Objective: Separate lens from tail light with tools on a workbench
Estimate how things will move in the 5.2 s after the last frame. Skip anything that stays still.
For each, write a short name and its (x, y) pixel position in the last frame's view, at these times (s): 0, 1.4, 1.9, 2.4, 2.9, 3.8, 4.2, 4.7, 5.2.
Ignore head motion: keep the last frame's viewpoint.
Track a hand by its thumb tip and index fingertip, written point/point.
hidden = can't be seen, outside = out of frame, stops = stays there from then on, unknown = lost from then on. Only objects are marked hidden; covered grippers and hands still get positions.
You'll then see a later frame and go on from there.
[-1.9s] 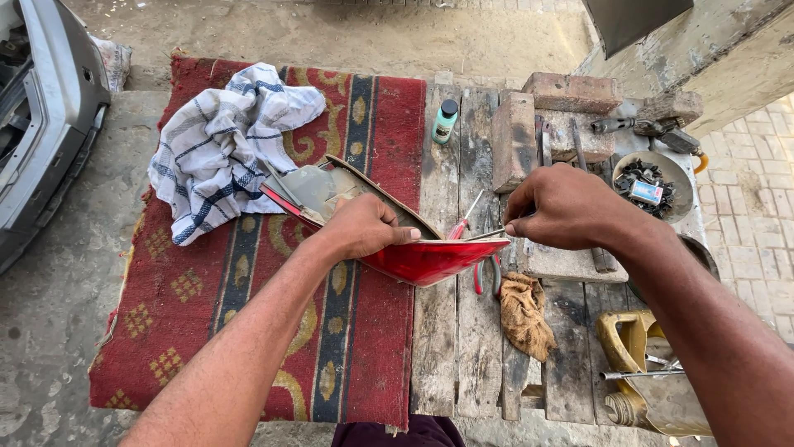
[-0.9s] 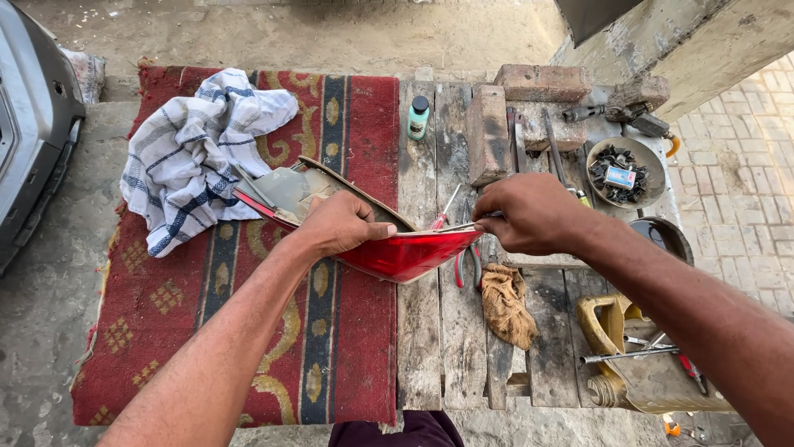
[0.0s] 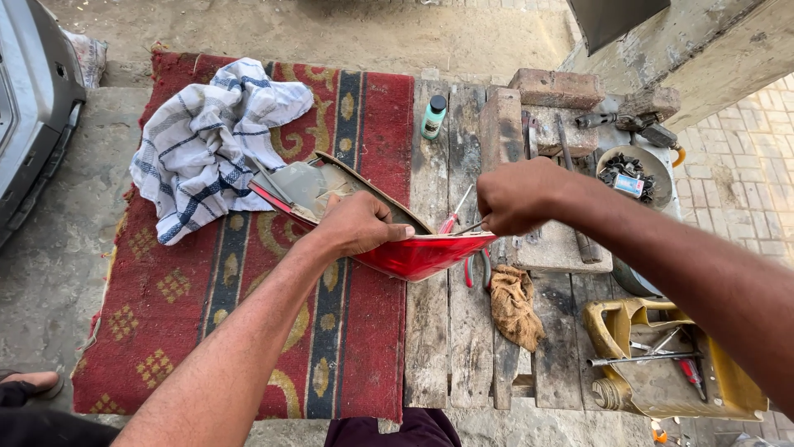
blue-handled screwdriver: (479, 225) (486, 233) (483, 233) (456, 232) (439, 239) (457, 237) (456, 227) (463, 229) (457, 232)
right hand: (490, 224)/(496, 222) (523, 255)/(506, 239) (487, 227)/(486, 238) (466, 226)/(468, 229) (465, 230)/(465, 225) (469, 243)/(483, 243) (470, 226)/(473, 227) (468, 235)/(482, 237) (479, 237)/(484, 241)

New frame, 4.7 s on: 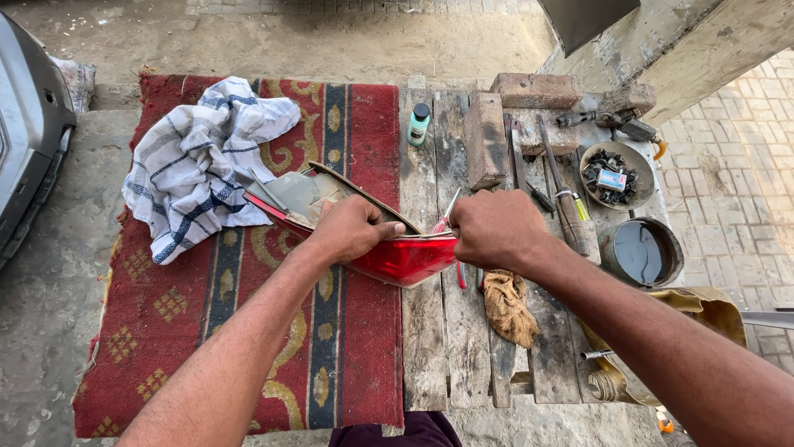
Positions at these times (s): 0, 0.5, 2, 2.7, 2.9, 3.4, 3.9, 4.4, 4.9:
red tail light assembly: (370, 232) (364, 237) (360, 241) (361, 240) (361, 238) (359, 226) (350, 240) stops
blue-handled screwdriver: (449, 232) (443, 236) (422, 251) (429, 243) (422, 236) (415, 232) (379, 252) (377, 256) (397, 233)
left hand: (402, 227)/(384, 244) (384, 240)/(376, 248) (384, 245)/(376, 254) (382, 243)/(364, 251) (381, 241)/(363, 249) (388, 223)/(364, 235) (353, 253)/(349, 254) (364, 245)/(356, 252) (378, 227)/(369, 234)
right hand: (453, 237)/(468, 239) (465, 239)/(470, 242) (431, 255)/(446, 267) (452, 246)/(457, 261) (422, 232)/(430, 236) (431, 259)/(441, 259) (399, 238)/(399, 236) (390, 260)/(405, 253) (414, 252)/(420, 256)

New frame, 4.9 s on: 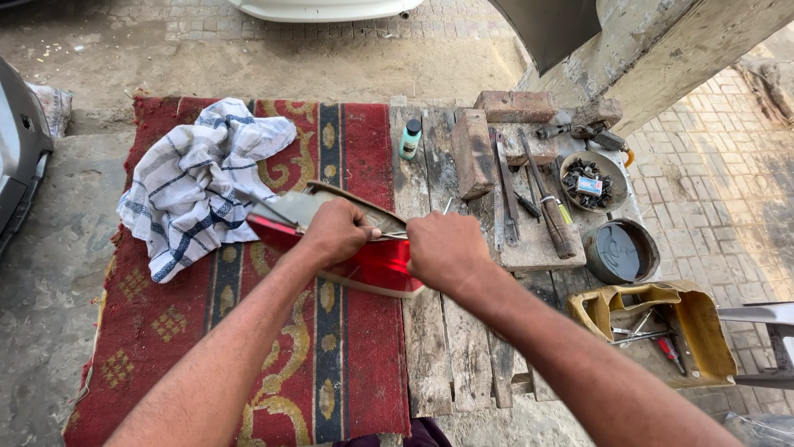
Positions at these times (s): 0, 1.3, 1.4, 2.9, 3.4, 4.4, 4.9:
red tail light assembly: (354, 243) (362, 254) (362, 255) (357, 256) (356, 257) (370, 258) (358, 263)
blue-handled screwdriver: (402, 237) (402, 236) (401, 239) (412, 218) (408, 233) (390, 231) (423, 233)
left hand: (381, 234)/(372, 241) (371, 255)/(352, 246) (371, 254)/(353, 246) (368, 248)/(347, 244) (359, 242)/(345, 242) (370, 251)/(347, 241) (370, 250)/(349, 240)
right hand: (419, 254)/(424, 258) (417, 216)/(420, 220) (416, 215)/(418, 219) (393, 246)/(395, 248) (377, 252)/(387, 260) (394, 225)/(395, 223) (381, 251)/(386, 260)

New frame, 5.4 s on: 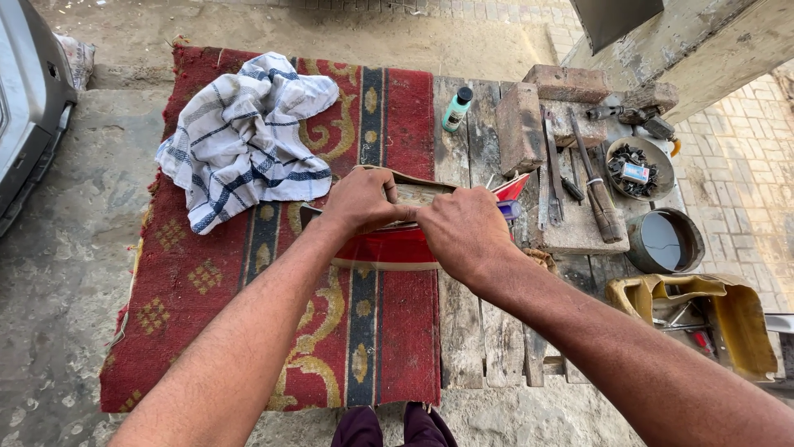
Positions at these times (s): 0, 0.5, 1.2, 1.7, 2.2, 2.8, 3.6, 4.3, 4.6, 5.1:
blue-handled screwdriver: (486, 212) (449, 205) (419, 218) (440, 190) (450, 191) (410, 222) (416, 213) (438, 217) (452, 213) (448, 212)
left hand: (422, 212)/(396, 202) (394, 213)/(387, 192) (392, 210)/(378, 180) stops
right hand: (440, 220)/(443, 233) (465, 204)/(467, 213) (442, 218)/(439, 222) (419, 205)/(419, 209) (427, 217)/(420, 204) (442, 230)/(429, 227) (427, 210)/(417, 216) (455, 220)/(427, 215) (462, 219)/(435, 211) (470, 203)/(433, 212)

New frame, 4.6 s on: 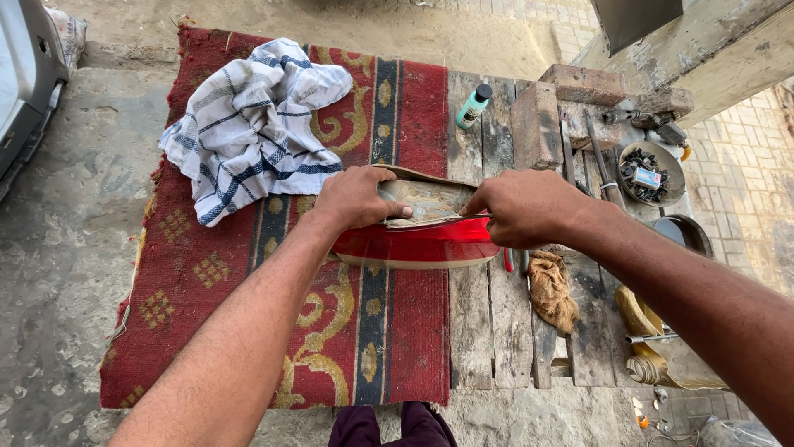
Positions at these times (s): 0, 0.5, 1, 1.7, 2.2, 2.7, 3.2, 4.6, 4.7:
blue-handled screwdriver: (478, 216) (470, 214) (469, 204) (450, 217) (463, 204) (425, 222) (405, 224) (425, 225) (420, 225)
right hand: (489, 223)/(459, 213) (495, 206)/(454, 214) (481, 207)/(454, 215) (474, 211)/(468, 219) (475, 205)/(462, 205) (428, 229)/(417, 228) (431, 268)/(415, 237) (462, 223)/(448, 235) (461, 234)/(445, 244)

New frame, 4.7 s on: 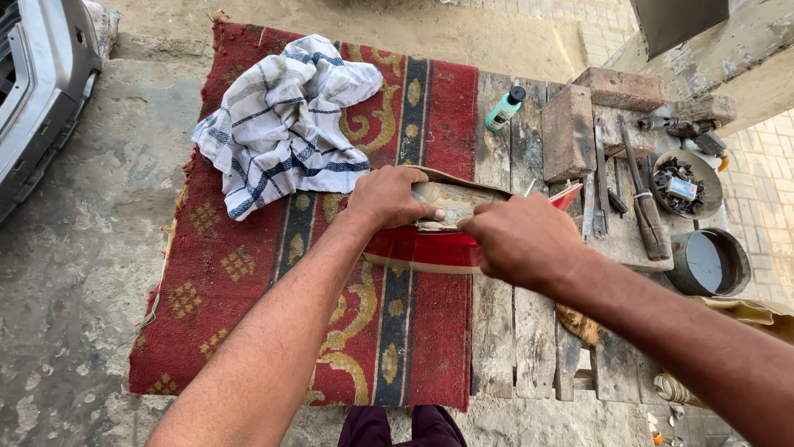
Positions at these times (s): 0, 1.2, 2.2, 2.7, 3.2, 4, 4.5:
red tail light assembly: (447, 228) (452, 232) (454, 219) (445, 238) (465, 231) (475, 212) (432, 210)
blue-handled screwdriver: (454, 230) (448, 230) (431, 228) (445, 231) (475, 303) (478, 316) (478, 316)
left hand: (446, 215)/(430, 180) (415, 218)/(416, 220) (417, 222)/(422, 220) (419, 223)/(426, 222) (424, 215)/(420, 230) (487, 228)/(459, 218) (446, 216)/(424, 208)
right hand: (498, 240)/(479, 249) (480, 244)/(475, 254) (453, 252)/(456, 251) (464, 233)/(450, 235) (490, 305)/(478, 317) (533, 237)/(544, 235) (485, 257)/(482, 248)

